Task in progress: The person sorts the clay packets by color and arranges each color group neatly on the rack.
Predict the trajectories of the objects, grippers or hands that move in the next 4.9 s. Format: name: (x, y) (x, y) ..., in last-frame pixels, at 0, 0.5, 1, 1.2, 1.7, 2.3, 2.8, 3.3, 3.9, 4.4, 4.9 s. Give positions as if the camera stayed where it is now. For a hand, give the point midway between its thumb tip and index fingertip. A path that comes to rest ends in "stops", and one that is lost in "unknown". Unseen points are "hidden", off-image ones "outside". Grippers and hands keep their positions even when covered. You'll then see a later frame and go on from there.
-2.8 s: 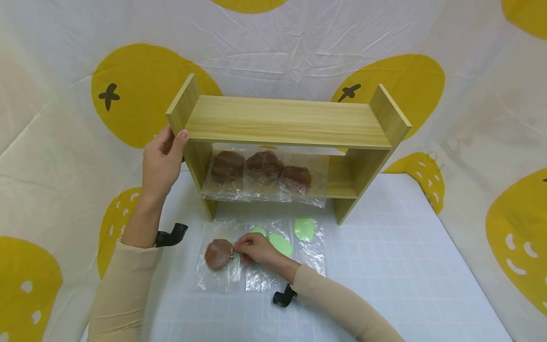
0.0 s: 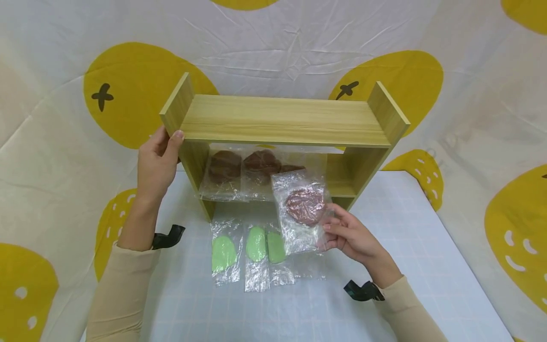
brown clay in clear packet: (302, 211) (328, 193) (329, 195) (329, 194) (328, 185) (330, 178) stops
packet of half-round green clay: (310, 262) (310, 262) (310, 262) (310, 262) (310, 262) (310, 262) (310, 262) (310, 262) (310, 262) (310, 262) (301, 246)
right hand: (321, 219) (341, 201) (341, 210) (338, 224) (337, 215) (339, 204) (340, 206) (337, 216) (334, 230) (329, 235) (322, 233)

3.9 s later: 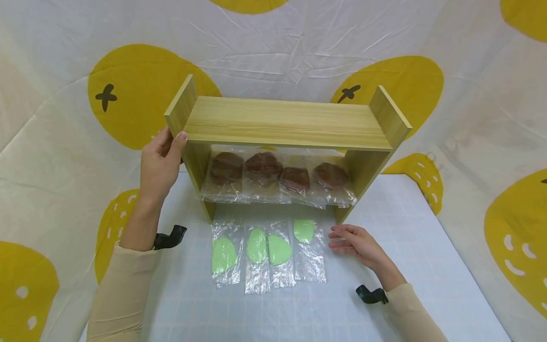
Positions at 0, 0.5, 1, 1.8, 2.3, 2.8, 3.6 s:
right hand: (335, 233) (330, 238) (323, 236) (313, 238) (312, 245) (312, 244) unknown

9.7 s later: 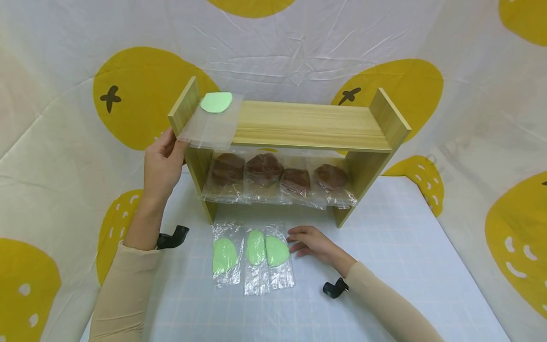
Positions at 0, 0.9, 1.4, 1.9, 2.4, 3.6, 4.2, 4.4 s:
packet of triangular green clay: (278, 255) (276, 255) (278, 254) (278, 255) (281, 256) (280, 236) (288, 174) hidden
right hand: (289, 238) (283, 238) (283, 238) (284, 249) (286, 248) (290, 227) (303, 167) unknown

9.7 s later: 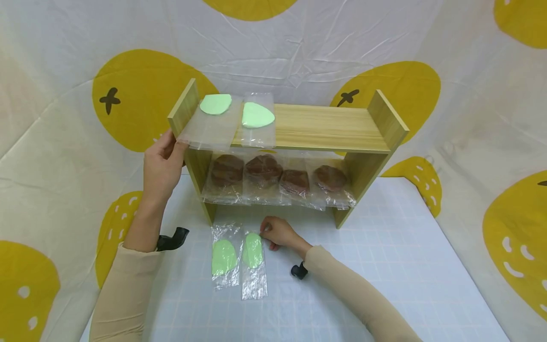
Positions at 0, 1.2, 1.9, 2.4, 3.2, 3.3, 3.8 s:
packet of oblong green clay: (253, 260) (257, 258) (267, 255) (278, 254) (307, 175) (309, 162) hidden
right hand: (259, 235) (262, 241) (273, 236) (282, 233) (319, 148) (322, 133) unknown

